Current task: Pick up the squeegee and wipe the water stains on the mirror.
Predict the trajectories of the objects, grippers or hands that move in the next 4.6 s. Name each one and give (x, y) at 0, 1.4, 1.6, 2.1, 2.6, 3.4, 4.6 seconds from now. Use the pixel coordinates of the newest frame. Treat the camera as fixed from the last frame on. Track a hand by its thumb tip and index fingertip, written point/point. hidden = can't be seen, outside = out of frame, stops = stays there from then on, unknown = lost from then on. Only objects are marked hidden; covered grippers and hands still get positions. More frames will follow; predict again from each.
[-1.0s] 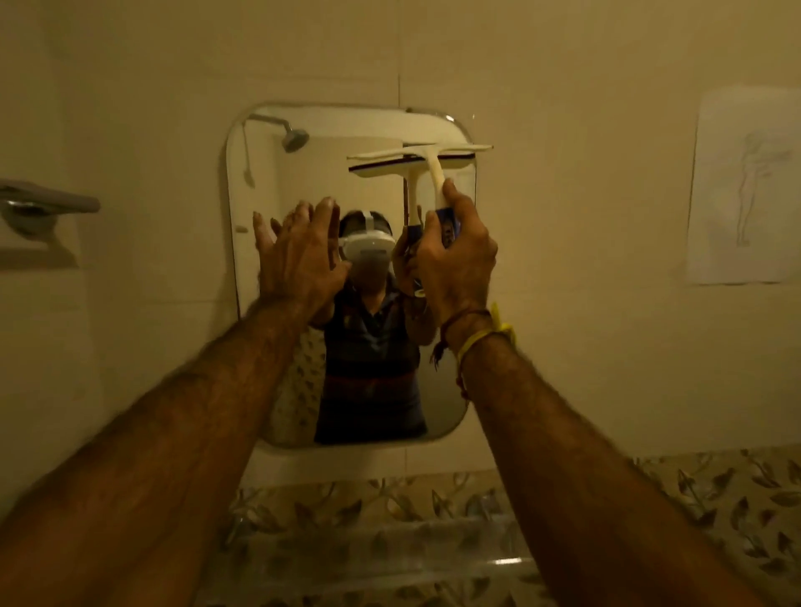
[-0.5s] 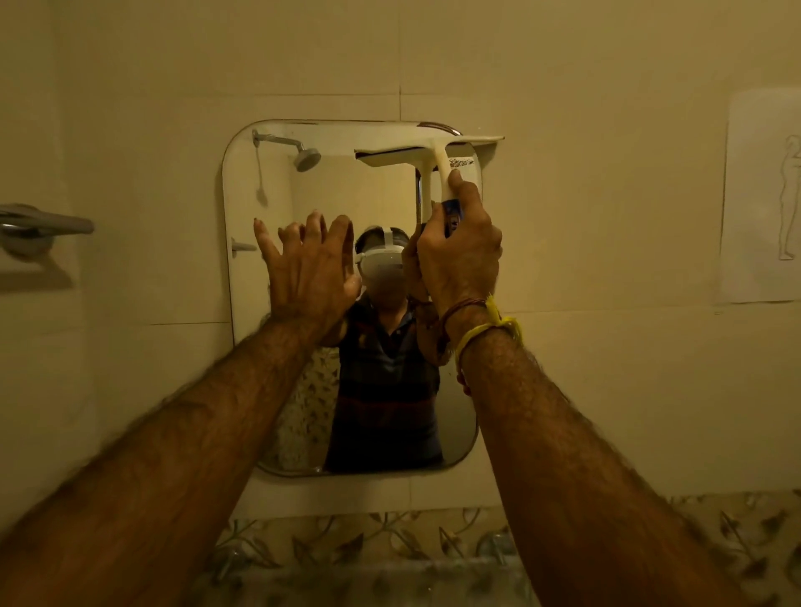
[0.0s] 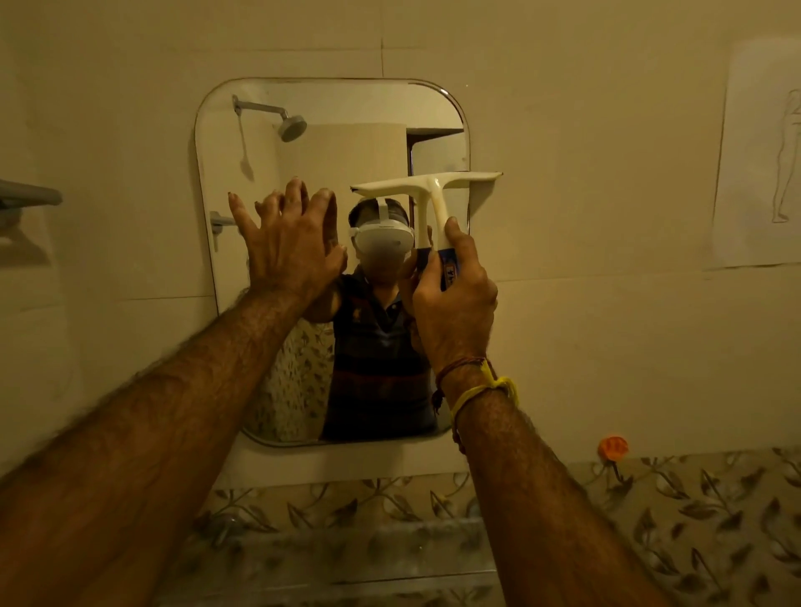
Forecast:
white squeegee with blue grip: (438, 208) (443, 470) (440, 501) (418, 472) (365, 473) (227, 403) (240, 95)
left hand: (343, 246)/(320, 189) (308, 387)/(253, 331) (296, 390)/(243, 334) (252, 372)/(207, 315) (225, 380)/(197, 312) (140, 294)/(141, 271) (244, 280)/(198, 224)
right hand: (433, 253)/(454, 217) (430, 518)/(451, 485) (430, 540)/(449, 509) (400, 498)/(424, 483) (340, 500)/(362, 490) (211, 437)/(225, 412) (282, 103)/(259, 74)

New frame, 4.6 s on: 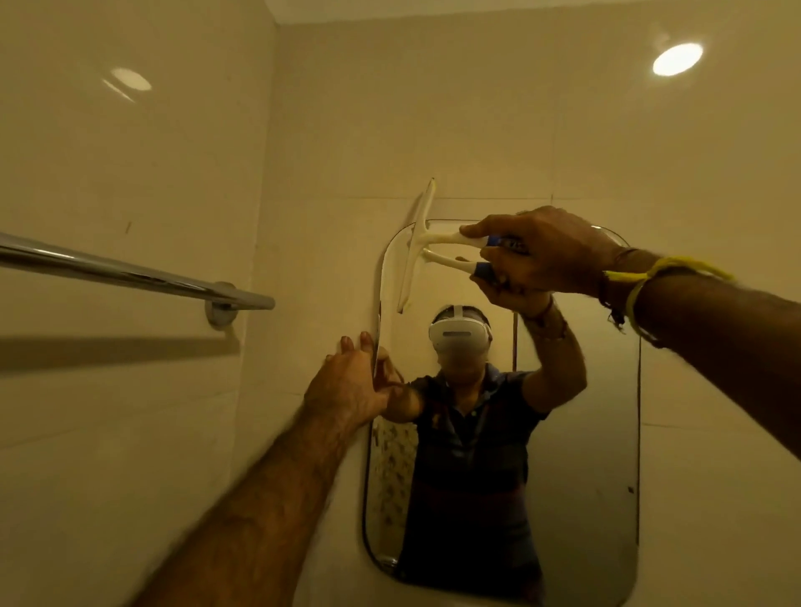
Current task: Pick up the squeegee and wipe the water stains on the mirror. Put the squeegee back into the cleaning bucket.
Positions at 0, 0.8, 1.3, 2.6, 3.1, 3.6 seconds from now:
white squeegee with blue grip: (446, 238) (680, 251) (785, 318) hidden hidden outside
left hand: (399, 389)/(363, 331) (414, 385)/(363, 336) (451, 419)/(412, 349) unknown
right hand: (483, 247)/(464, 223) (741, 275)/(715, 246) outside unknown

